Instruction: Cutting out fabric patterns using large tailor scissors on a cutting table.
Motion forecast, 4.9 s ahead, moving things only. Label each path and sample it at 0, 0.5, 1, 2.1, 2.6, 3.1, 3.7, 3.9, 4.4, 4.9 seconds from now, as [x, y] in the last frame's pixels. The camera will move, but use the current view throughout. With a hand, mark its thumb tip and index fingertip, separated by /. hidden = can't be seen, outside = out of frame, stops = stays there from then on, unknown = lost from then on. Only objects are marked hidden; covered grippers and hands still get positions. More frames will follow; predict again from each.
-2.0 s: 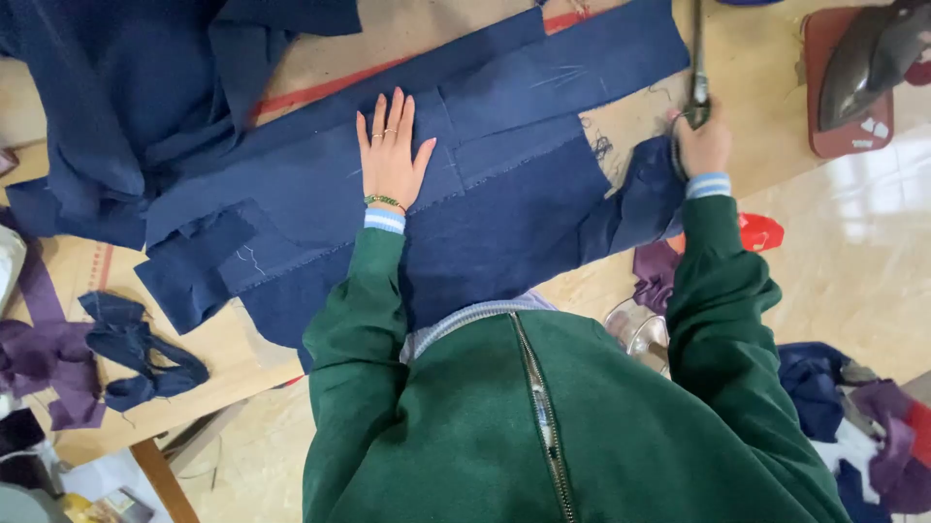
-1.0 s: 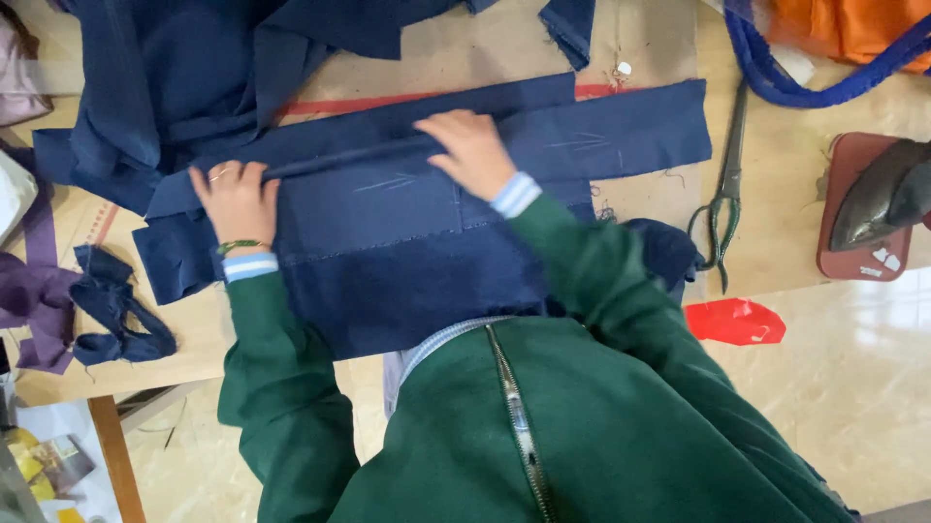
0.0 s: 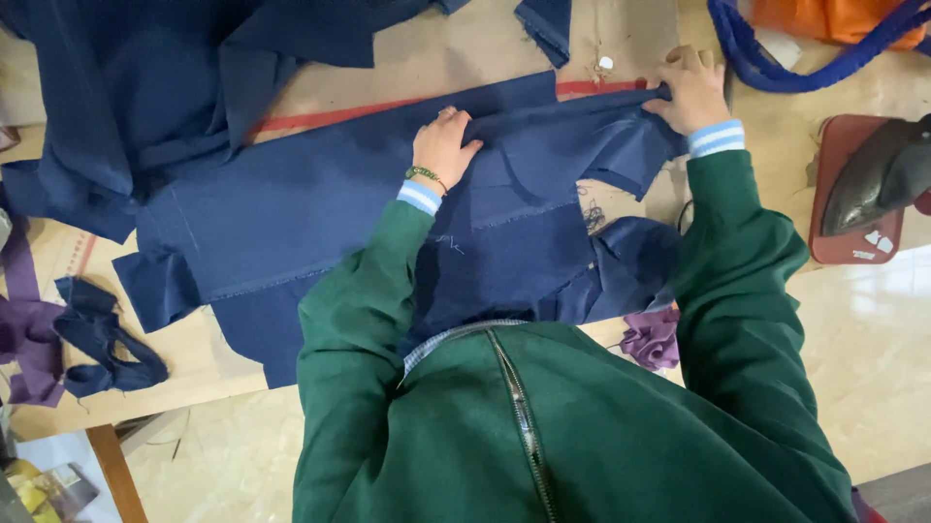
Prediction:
navy fabric piece with long tail: [560, 131] [478, 3] hidden outside [418, 176] [483, 195] [449, 158] [452, 158] [434, 136] [430, 84]
wide navy fabric remnant: [320, 232] [320, 232] [410, 241] [419, 317] stops
left hand: [480, 142]/[468, 125] [378, 53]/[357, 13] [301, 173]/[288, 161] [416, 294]/[416, 276] [422, 233]/[364, 179] [329, 204]/[329, 183] [401, 210]/[394, 184] [416, 202]/[413, 180] [373, 157]/[380, 139] [342, 111]/[319, 79]
right hand: [644, 104]/[651, 86] [553, 32]/[560, 16] [503, 122]/[499, 83] [519, 4]/outside [445, 188]/[451, 191] [502, 137]/[493, 126] [507, 207]/[505, 190] [507, 186]/[511, 185] [485, 116]/[497, 85] unknown

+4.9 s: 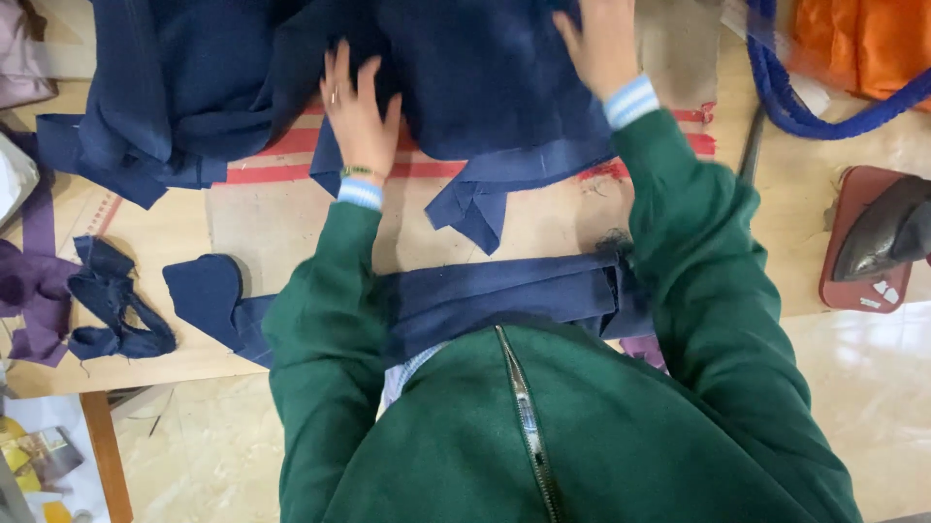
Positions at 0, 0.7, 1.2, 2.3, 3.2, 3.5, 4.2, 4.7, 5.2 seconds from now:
navy fabric piece with long tail: [480, 80] [479, 87] [434, 112] [445, 160] [433, 175] [451, 154] stops
chalk-marked tapered navy fabric panel: [495, 186] [585, 187] [701, 174] [701, 174] [701, 174] [701, 174] [701, 168] [582, 166] [460, 199]
left hand: [392, 96]/[377, 61] [261, 146]/[253, 164] [290, 158]/[274, 148] [417, 215]/[397, 196] [191, 217]/[195, 221] [238, 218]/[217, 208] [516, 276]/[527, 243] [482, 202]/[496, 180] [390, 189]/[355, 170]

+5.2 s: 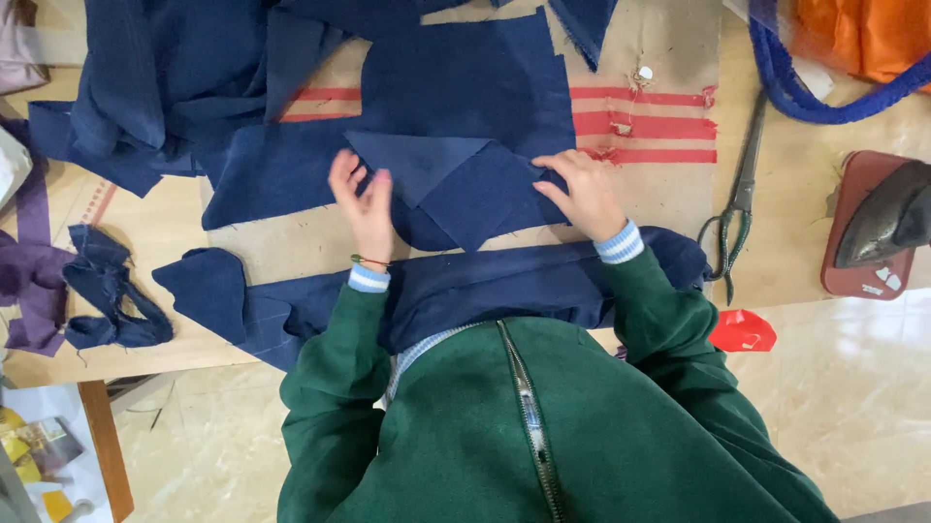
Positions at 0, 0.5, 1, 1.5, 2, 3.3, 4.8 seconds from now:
chalk-marked tapered navy fabric panel: [458, 182] [460, 184] [490, 199] [491, 227] [505, 105] [492, 148] [448, 226]
left hand: [387, 175]/[352, 155] [429, 183]/[422, 147] [480, 242]/[476, 241] [448, 233]/[451, 227] [364, 160]/[370, 167] [417, 211]/[406, 220] [365, 219]/[374, 202]
right hand: [536, 181]/[535, 161] [497, 212]/[496, 215] [499, 259]/[495, 233] [538, 208]/[515, 184] [598, 167]/[584, 157] [625, 175]/[646, 167] [524, 234]/[548, 223]

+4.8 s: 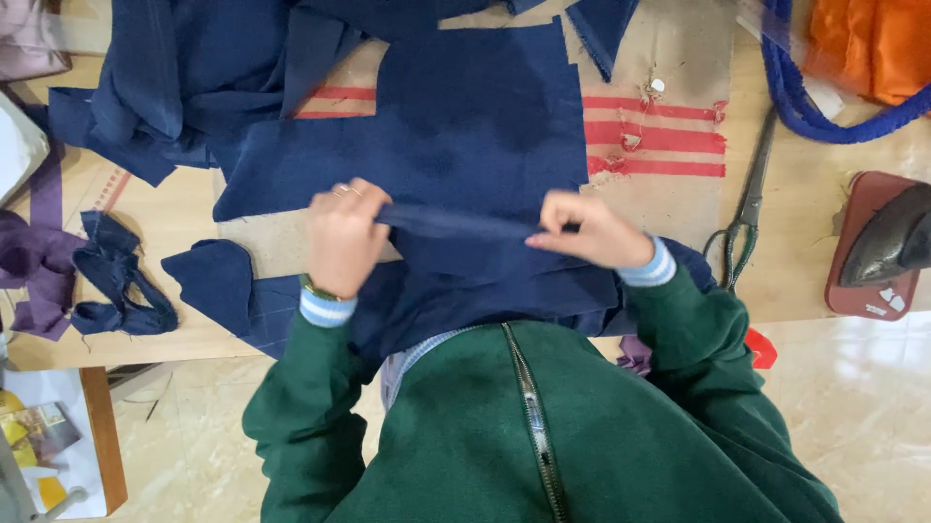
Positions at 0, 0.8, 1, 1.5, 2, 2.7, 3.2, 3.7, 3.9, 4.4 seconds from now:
chalk-marked tapered navy fabric panel: [458, 230] [394, 61] [394, 61] [391, 62] [394, 54] [434, 53] [443, 130] [441, 139] stops
left hand: [375, 218]/[386, 202] [313, 136]/[322, 100] [310, 128]/[309, 116] [335, 131]/[311, 135] [322, 121]/[308, 126] [283, 81]/[275, 99] [326, 191]/[310, 184] [327, 207]/[313, 194] stops
right hand: [533, 240]/[558, 231] [552, 149]/[552, 139] [559, 72]/[563, 59] [539, 34]/[545, 40] [536, 34]/[550, 28] [607, 48]/[622, 44] [572, 180]/[579, 175] [570, 157]/[577, 146] [564, 124]/[569, 108] [574, 79]/[576, 57]

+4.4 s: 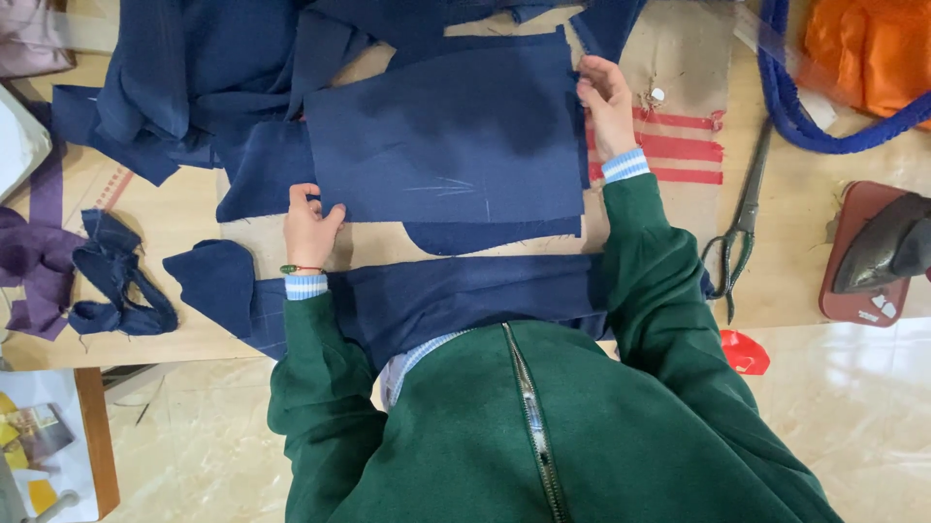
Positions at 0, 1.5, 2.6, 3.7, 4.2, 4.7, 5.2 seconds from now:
left hand: [340, 207]/[319, 194] [336, 208]/[317, 197] [333, 118]/[318, 95] [348, 143]/[342, 110] [367, 159]/[353, 142] [352, 169]/[322, 156] [352, 169]/[326, 152]
right hand: [579, 84]/[582, 62] [571, 197]/[591, 209] [561, 84]/[579, 107] [593, 62]/[585, 58] [572, 74]/[572, 59] [556, 45]/[563, 46] [560, 53]/[571, 29]

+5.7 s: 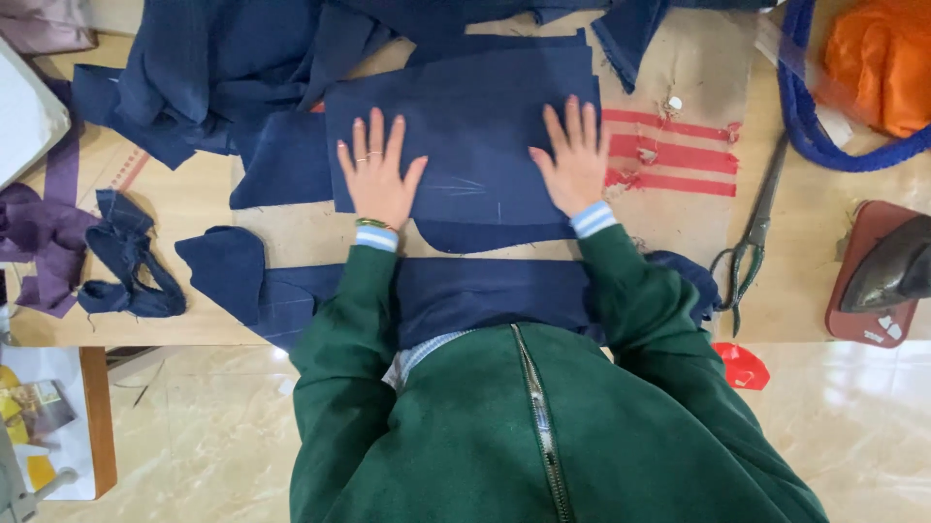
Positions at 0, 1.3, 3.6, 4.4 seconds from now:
large navy trouser panel: [225, 65] [297, 35] [344, 21] [375, 106]
left hand: [427, 155]/[401, 117] [346, 94]/[328, 101] [373, 66]/[382, 51] [251, 180]/[280, 156]
right hand: [529, 147]/[548, 105] [473, 177]/[449, 167] unknown

